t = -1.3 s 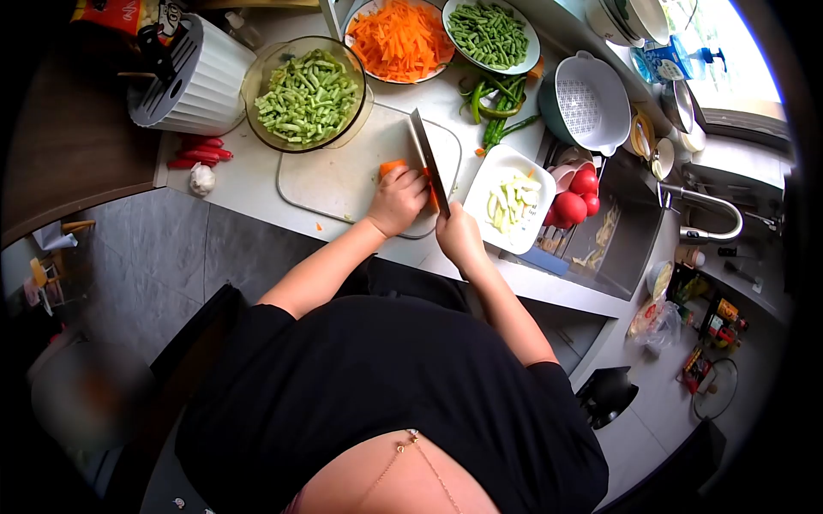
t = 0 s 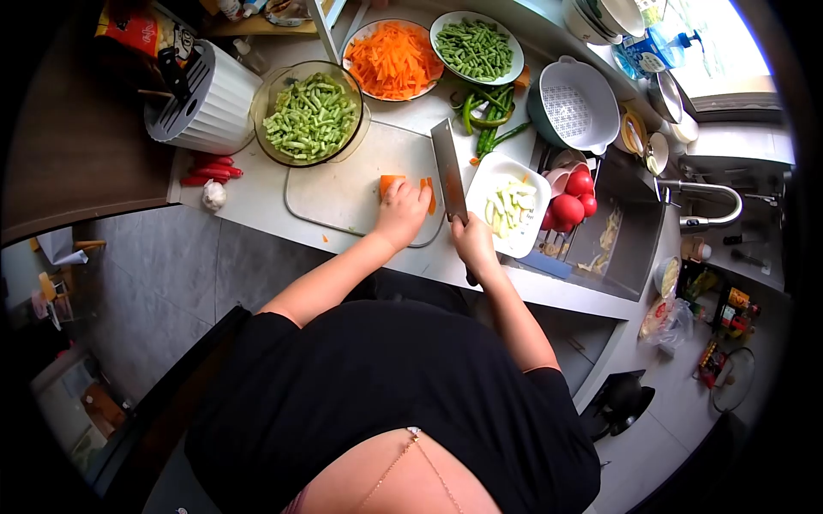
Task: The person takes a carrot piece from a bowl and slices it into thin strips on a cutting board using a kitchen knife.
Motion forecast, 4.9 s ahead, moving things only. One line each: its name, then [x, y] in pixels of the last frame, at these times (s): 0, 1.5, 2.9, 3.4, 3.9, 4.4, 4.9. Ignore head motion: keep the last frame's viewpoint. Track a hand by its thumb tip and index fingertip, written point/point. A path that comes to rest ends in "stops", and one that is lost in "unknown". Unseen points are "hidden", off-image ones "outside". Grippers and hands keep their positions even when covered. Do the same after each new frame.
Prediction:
kitchen cleaver with black handle: [447, 171] [451, 27] [419, 185] [409, 193] [391, 185] [398, 182] [409, 173]
carrot chunk: [391, 186] [391, 186] [402, 200] stops
bunch of carrot strips: [428, 194] [390, 55] hidden hidden hidden hidden hidden
left hand: [421, 204]/[425, 192] [394, 51]/[393, 49] [405, 215]/[399, 194] [403, 210]/[403, 189] [405, 214]/[406, 187] [406, 206]/[403, 188] [405, 209]/[398, 190]
right hand: [456, 218]/[459, 224] [442, 63]/[448, 70] [439, 241]/[444, 236] [432, 241]/[437, 239] [421, 240]/[427, 236] [424, 227]/[431, 228] [431, 226]/[438, 232]

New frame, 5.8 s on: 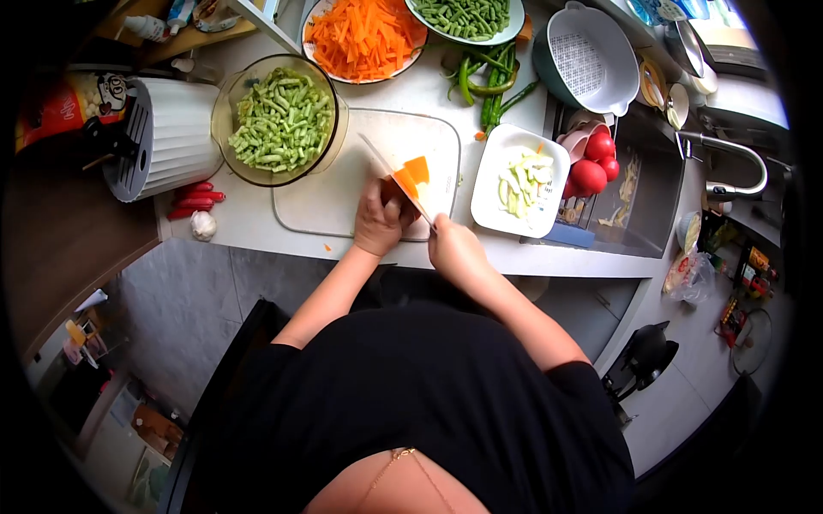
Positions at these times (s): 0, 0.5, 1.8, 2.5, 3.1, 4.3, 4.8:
kitchen cleaver with black handle: [395, 179] [408, 169] [409, 133] [399, 133] [397, 136] [400, 158] [436, 144]
carrot chunk: [397, 194] [397, 191] [417, 186] [415, 188] [414, 187] hidden hidden
left hand: [412, 204]/[401, 188] [407, 204]/[403, 188] [418, 184]/[416, 184] [417, 184]/[415, 183] [415, 181]/[412, 177] [405, 189]/[401, 187] [396, 193]/[394, 176]
right hand: [435, 233]/[440, 232] [437, 221]/[444, 229] [434, 188]/[441, 194] [430, 189]/[434, 191] [426, 188]/[433, 193] [430, 210]/[437, 216] [455, 198]/[460, 204]

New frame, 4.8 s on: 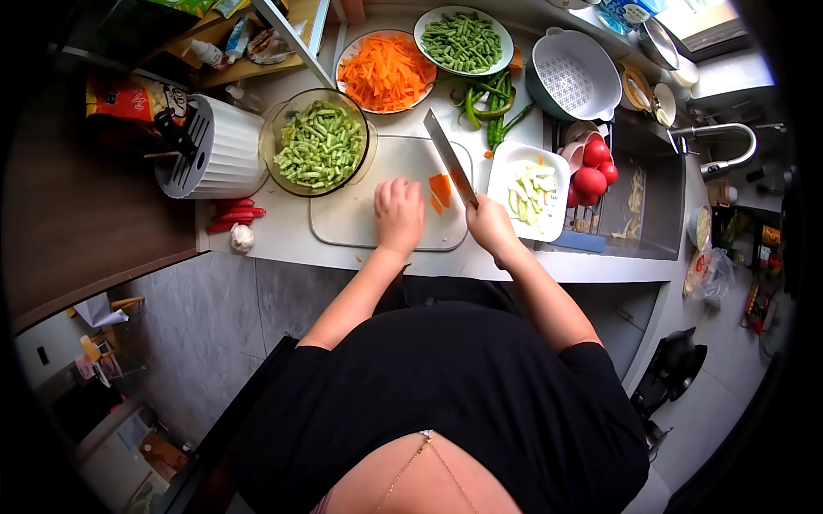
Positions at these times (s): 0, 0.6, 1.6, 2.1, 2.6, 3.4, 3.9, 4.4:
kitchen cleaver with black handle: [450, 159] [450, 166] [449, 84] [461, 163] [471, 178] [434, 197] [438, 192] [440, 201]
carrot chunk: hidden [396, 217] [402, 221] [423, 210] [437, 211] stops
left hand: [419, 201]/[417, 186] [444, 190]/[432, 170] [395, 213]/[377, 188] [430, 209]/[416, 187] [436, 199]/[425, 189] stops
right hand: [470, 204]/[475, 210] [452, 214]/[457, 231] [466, 139]/[467, 146] [481, 215]/[483, 218] [487, 229]/[490, 233] [469, 246]/[475, 245] [468, 234]/[473, 237] [473, 247]/[479, 247]

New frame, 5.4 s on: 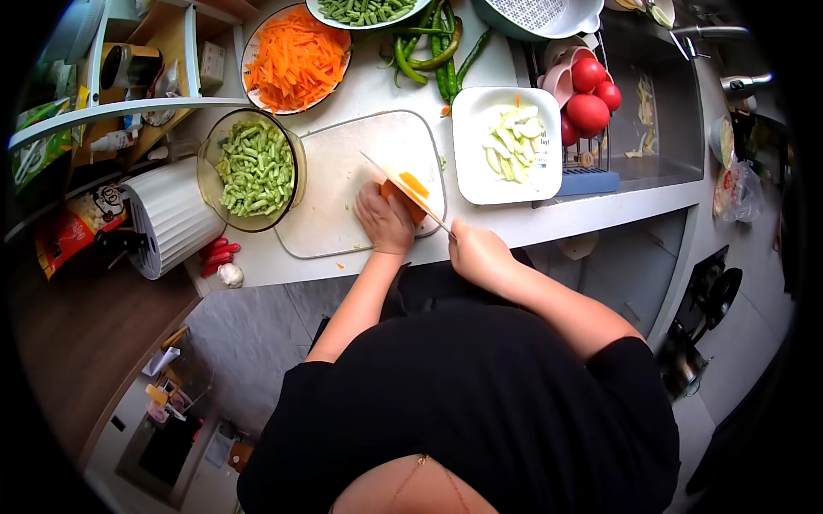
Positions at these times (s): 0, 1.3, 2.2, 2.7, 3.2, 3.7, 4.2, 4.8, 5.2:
kitchen cleaver with black handle: [405, 191] [395, 148] [388, 152] [386, 160] [396, 169] [413, 139] [409, 160] [277, 13] [367, 38]
carrot chunk: [403, 203] [390, 213] [393, 227] [388, 245] [359, 244] [330, 256] stops
bunch of carrot strips: [414, 184] [414, 184] [414, 184] [414, 184] [414, 184] [414, 184] [415, 202] [259, 77] hidden
left hand: [396, 196]/[380, 184] [421, 207]/[415, 195] [420, 219]/[406, 201] [419, 217]/[412, 203] [394, 217]/[381, 208] [406, 222]/[396, 199] [404, 204]/[402, 187] [276, 88]/[282, 73] [348, 222]/[331, 198]
right hand: [458, 242]/[460, 240] [437, 193]/[446, 196] [430, 201]/[440, 202] [428, 204]/[438, 204] [434, 218]/[444, 219] [450, 196]/[457, 197] [435, 213]/[438, 219] [310, 69]/[317, 75] [404, 110]/[406, 119]

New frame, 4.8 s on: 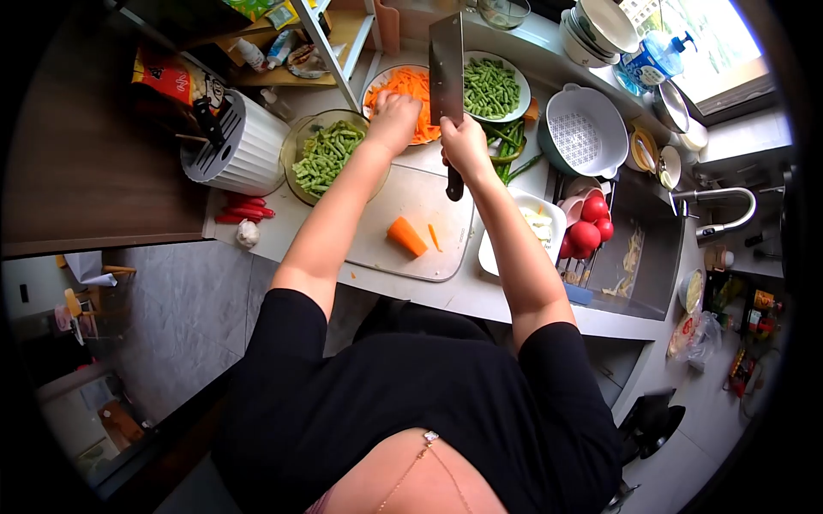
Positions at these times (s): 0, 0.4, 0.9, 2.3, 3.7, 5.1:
kitchen cleaver with black handle: [446, 72] [486, 121] [476, 191] [421, 218] [419, 214] [433, 205]
carrot chunk: [406, 236] [406, 236] [410, 247] [427, 231] [425, 237] [417, 229]
left hand: [409, 115]/[418, 108] [399, 233]/[398, 209] [398, 248]/[410, 234] [416, 235]/[408, 220] stops
right hand: [445, 118]/[441, 125] [485, 174]/[481, 181] [475, 241]/[473, 246] [442, 268]/[447, 273] [438, 258]/[441, 261] [448, 256]/[454, 263]

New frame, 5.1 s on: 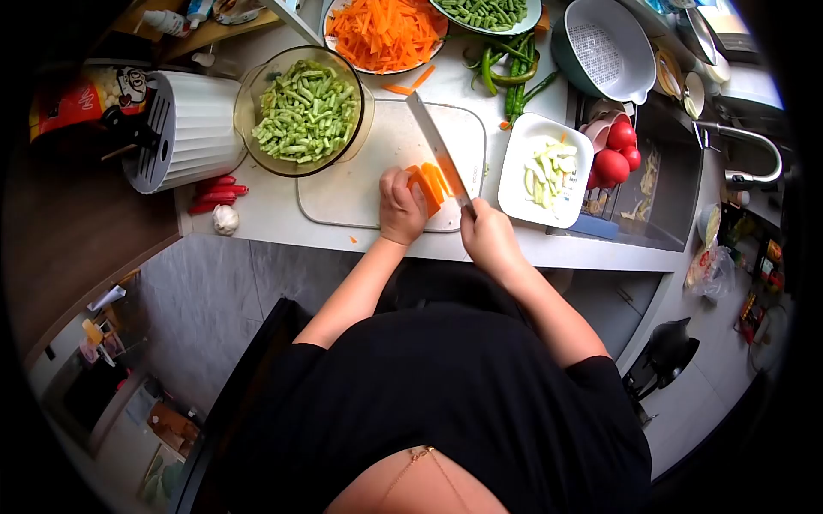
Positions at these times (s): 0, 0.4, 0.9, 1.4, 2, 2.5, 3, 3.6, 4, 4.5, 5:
kitchen cleaver with black handle: [437, 148] [431, 166] [426, 154] [417, 133] [406, 136] [462, 162] [487, 153] [511, 154] [511, 155] [510, 154] [530, 154]
carrot chunk: [423, 189] [423, 190] [415, 199] [420, 198] [413, 201] [413, 212] [435, 221] stops
bunch of carrot strips: [437, 180] [437, 180] [437, 180] [437, 180] [437, 180] [437, 180] [437, 180] [440, 183] [439, 191] [450, 127] hidden
left hand: [416, 185]/[408, 171] [417, 185]/[409, 171] [409, 187]/[400, 174] [411, 185]/[402, 173] [413, 186]/[403, 173] [403, 196]/[390, 186] [437, 216]/[440, 180] [433, 175]/[451, 165] [450, 185]/[440, 181] [440, 131]/[440, 129] [411, 98]/[404, 89]
right hand: [465, 211]/[472, 218] [456, 219]/[466, 224] [456, 211]/[463, 217] [446, 187]/[453, 194] [437, 196]/[444, 198] [478, 224]/[482, 226] [497, 218]/[497, 220] [514, 219]/[514, 221] [514, 220]/[513, 219] [518, 217]/[516, 218] [533, 217]/[529, 216]

